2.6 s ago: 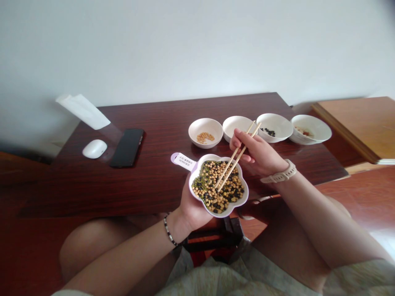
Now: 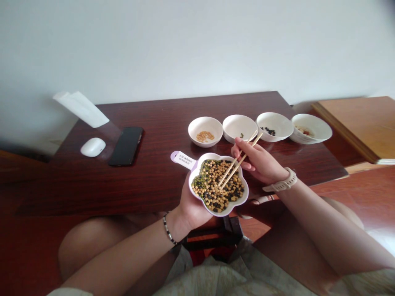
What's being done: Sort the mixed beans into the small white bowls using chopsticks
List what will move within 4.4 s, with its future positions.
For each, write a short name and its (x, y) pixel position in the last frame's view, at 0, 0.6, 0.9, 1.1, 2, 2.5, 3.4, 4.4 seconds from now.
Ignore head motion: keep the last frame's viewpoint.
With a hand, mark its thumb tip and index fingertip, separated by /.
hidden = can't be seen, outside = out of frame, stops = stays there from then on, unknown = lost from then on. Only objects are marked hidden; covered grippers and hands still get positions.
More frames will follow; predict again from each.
pair of wooden chopsticks: (239, 160) (236, 164) (237, 163) (241, 166) (238, 162) (240, 162) (242, 158) (247, 145)
right hand: (237, 138)/(236, 158) (235, 139)/(237, 156) (236, 137)/(238, 155) (235, 138)/(239, 159) (233, 137)/(238, 156) (235, 136)/(239, 155) (238, 133)/(241, 153) (251, 118)/(252, 137)

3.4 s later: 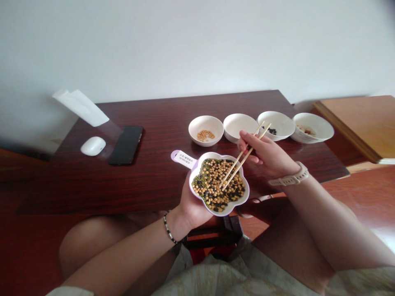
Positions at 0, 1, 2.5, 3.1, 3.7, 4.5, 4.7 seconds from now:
pair of wooden chopsticks: (244, 156) (249, 143) (239, 155) (237, 155) (236, 153) (248, 136) (255, 129)
right hand: (240, 131)/(243, 151) (254, 115)/(254, 135) (240, 124)/(238, 145) (234, 129)/(234, 151) (234, 128)/(236, 147) (257, 110)/(255, 129) (267, 106)/(262, 125)

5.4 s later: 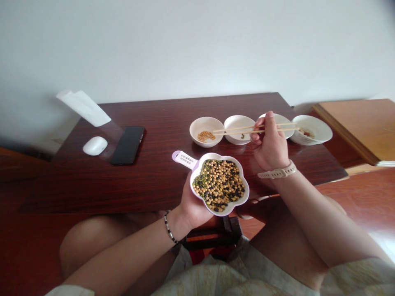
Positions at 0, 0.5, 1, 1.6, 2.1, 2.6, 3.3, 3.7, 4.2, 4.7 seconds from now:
pair of wooden chopsticks: (256, 130) (244, 143) (236, 155) (237, 153) (237, 155) (238, 153) (236, 158) (236, 158) (236, 158) (239, 156)
right hand: (269, 109)/(260, 127) (251, 116)/(247, 136) (232, 132)/(235, 152) (234, 130)/(237, 149) (235, 129)/(238, 148) (236, 128)/(239, 147) (232, 132)/(235, 152) (231, 132)/(235, 152) (231, 133)/(235, 152) (233, 131)/(237, 150)

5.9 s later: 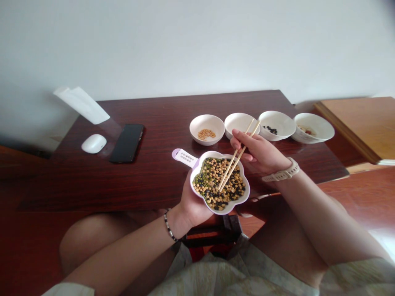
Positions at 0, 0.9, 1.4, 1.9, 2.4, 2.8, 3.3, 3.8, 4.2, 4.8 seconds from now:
pair of wooden chopsticks: (238, 155) (240, 153) (239, 154) (242, 152) (239, 154) (241, 152) (257, 125) (240, 143) (233, 153) (235, 154)
right hand: (233, 129)/(237, 149) (235, 128)/(239, 148) (235, 128)/(237, 149) (237, 127)/(239, 147) (236, 128)/(240, 147) (241, 122)/(244, 143) (270, 102)/(257, 125) (244, 117)/(243, 133) (233, 128)/(233, 148) (233, 128)/(236, 147)

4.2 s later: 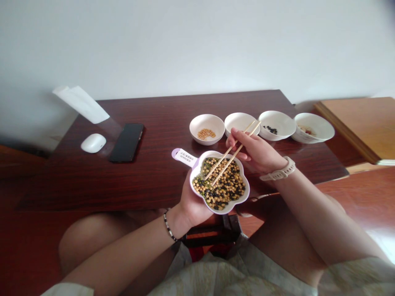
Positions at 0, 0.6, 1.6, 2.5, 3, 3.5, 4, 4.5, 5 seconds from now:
pair of wooden chopsticks: (233, 152) (235, 153) (236, 153) (243, 145) (253, 129) (249, 131) (233, 152) stops
right hand: (233, 127)/(233, 147) (233, 127)/(236, 147) (231, 128)/(236, 147) (244, 117)/(248, 135) (266, 106)/(255, 125) (258, 109)/(253, 126) (232, 129)/(232, 146) stops

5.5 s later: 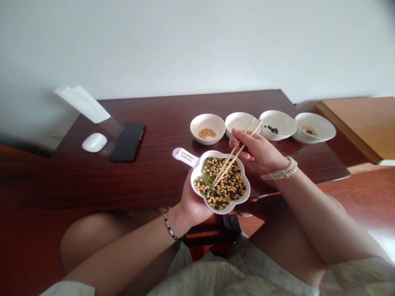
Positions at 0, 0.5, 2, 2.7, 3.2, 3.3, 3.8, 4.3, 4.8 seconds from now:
pair of wooden chopsticks: (236, 153) (237, 152) (256, 137) (297, 112) (249, 140) (242, 145) (236, 150) stops
right hand: (233, 128)/(236, 147) (233, 128)/(237, 147) (257, 111)/(260, 128) (308, 92)/(294, 108) (252, 113)/(252, 132) (243, 120)/(242, 138) (236, 126)/(236, 146) stops

